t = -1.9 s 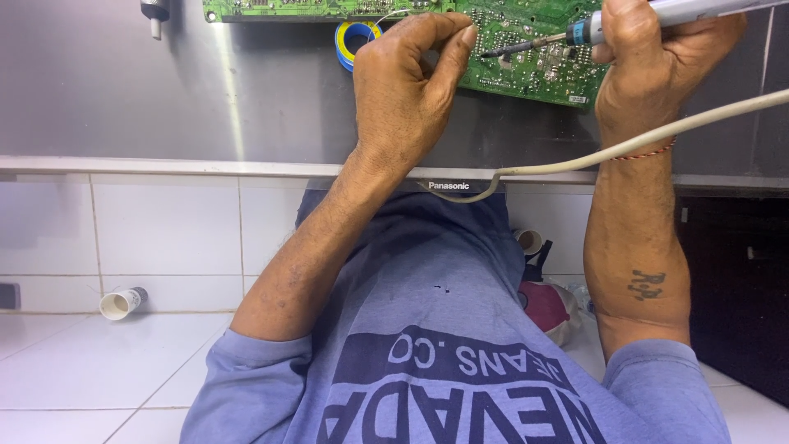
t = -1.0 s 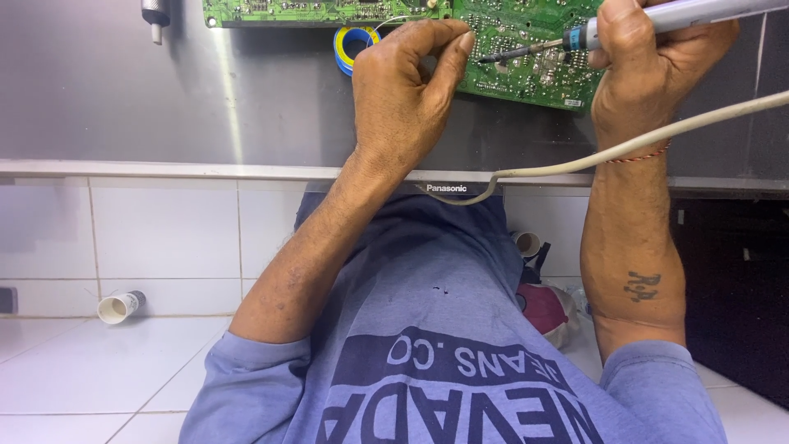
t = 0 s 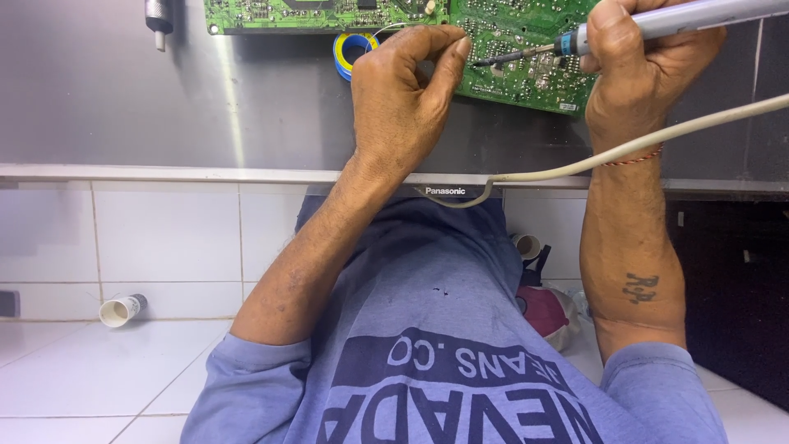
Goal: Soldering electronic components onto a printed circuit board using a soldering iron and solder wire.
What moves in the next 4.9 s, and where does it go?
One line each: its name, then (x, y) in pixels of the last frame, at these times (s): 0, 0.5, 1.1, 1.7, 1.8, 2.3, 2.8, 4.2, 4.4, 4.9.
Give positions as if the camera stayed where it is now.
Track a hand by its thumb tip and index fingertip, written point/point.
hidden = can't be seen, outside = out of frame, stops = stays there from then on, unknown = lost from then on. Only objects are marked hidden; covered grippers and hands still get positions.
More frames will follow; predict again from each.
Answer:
grey soldering iron: (635, 30) (635, 28) (659, 31) (655, 145) (651, 148) (608, 140) (582, 153) (614, 84) stops
thin solder wire: (397, 25) (395, 23) (389, 24) (378, 54) (378, 56) (370, 37) stops
left hand: (462, 43)/(467, 47) (460, 39)/(465, 42) (449, 35)/(455, 32) (429, 72)/(433, 68) (431, 74)/(435, 69) (431, 56)/(433, 50) stops
right hand: (602, 1)/(598, 36) (602, 3)/(601, 36) (658, 8)/(659, 18) (636, 124)/(640, 121) (631, 128)/(635, 125) (582, 115)/(589, 112) (556, 123)/(567, 118) (597, 55)/(599, 67) (593, 56)/(599, 67) (586, 58)/(592, 67)

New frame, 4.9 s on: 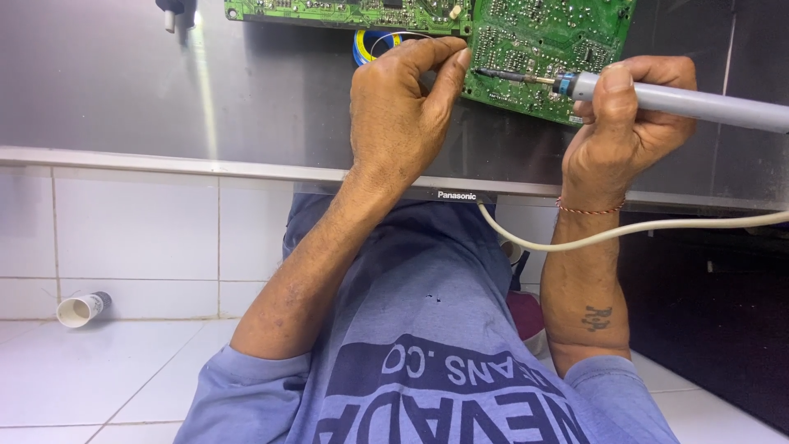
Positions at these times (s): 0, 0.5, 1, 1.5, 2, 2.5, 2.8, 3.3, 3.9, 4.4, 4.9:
grey soldering iron: (636, 96) (632, 95) (634, 96) (635, 96) (638, 100) (636, 99) (640, 101) (653, 101) stops
thin solder wire: (404, 32) (405, 34) (404, 34) (405, 33) (404, 35) (405, 35) (402, 34) (408, 30) (411, 14) (420, 18) (425, 21)
left hand: (465, 54)/(467, 48) (465, 54)/(467, 47) (464, 55)/(466, 46) (467, 55)/(467, 46) (467, 56)/(467, 48) (466, 57)/(468, 49) (466, 54)/(468, 50) (477, 47)/(480, 48) (475, 34)/(479, 30) (486, 45)/(487, 49) (490, 51)/(489, 48)
right hand: (618, 72)/(617, 82) (612, 71)/(612, 83) (617, 72)/(615, 81) (617, 73)/(619, 84) (622, 77)/(623, 85) (619, 74)/(618, 85) (624, 78)/(624, 85) (638, 76)/(634, 87) (637, 74)/(636, 85) (633, 77)/(634, 91) (630, 78)/(628, 91)

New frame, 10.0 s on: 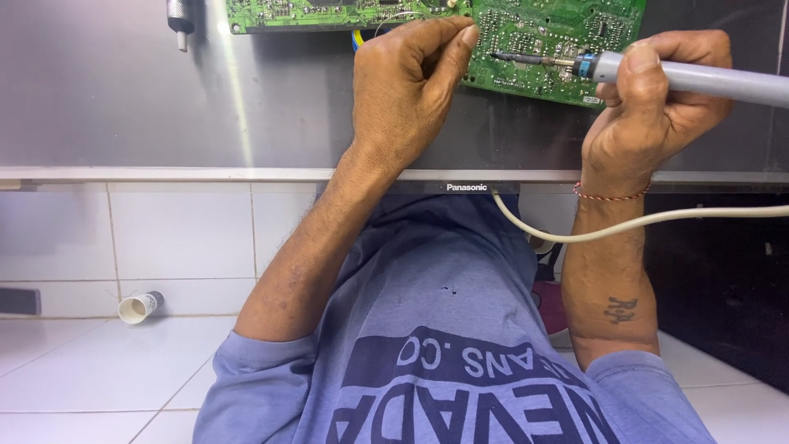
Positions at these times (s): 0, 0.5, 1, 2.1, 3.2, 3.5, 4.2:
right hand: (642, 47)/(646, 61) (634, 44)/(636, 62) (624, 51)/(625, 60) (637, 48)/(638, 60) (622, 46)/(618, 59) (623, 46)/(620, 60) (625, 47)/(624, 62)

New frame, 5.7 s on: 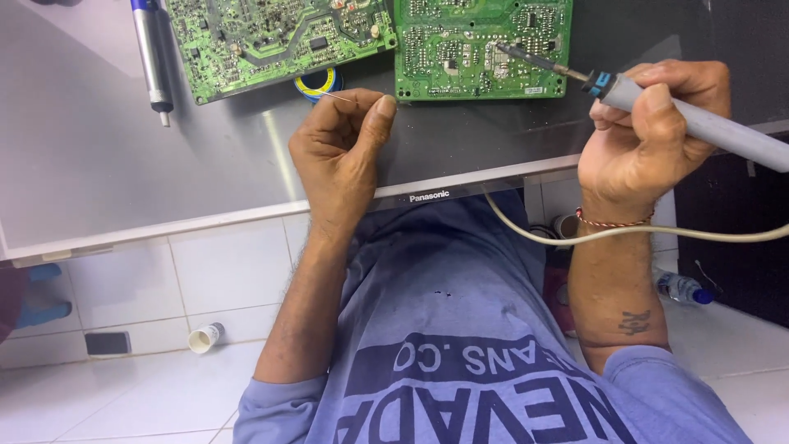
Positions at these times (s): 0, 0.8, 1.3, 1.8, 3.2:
grey soldering iron: (660, 111) (634, 101) (663, 68) (601, 66) (593, 125)
thin solder wire: (341, 99) (342, 94) (341, 102) (355, 106) (370, 100)
dark green circuit board: (483, 33) (483, 33) (483, 33) (483, 33) (502, 48)
left hand: (387, 104)/(384, 108) (385, 98)/(381, 102) (383, 118)/(383, 121) (399, 127)/(399, 128) (418, 123)/(420, 125)
right hand: (651, 90)/(649, 87) (609, 110)/(633, 71) (633, 84)/(674, 34) (550, 92)/(601, 28) (535, 155)/(597, 99)

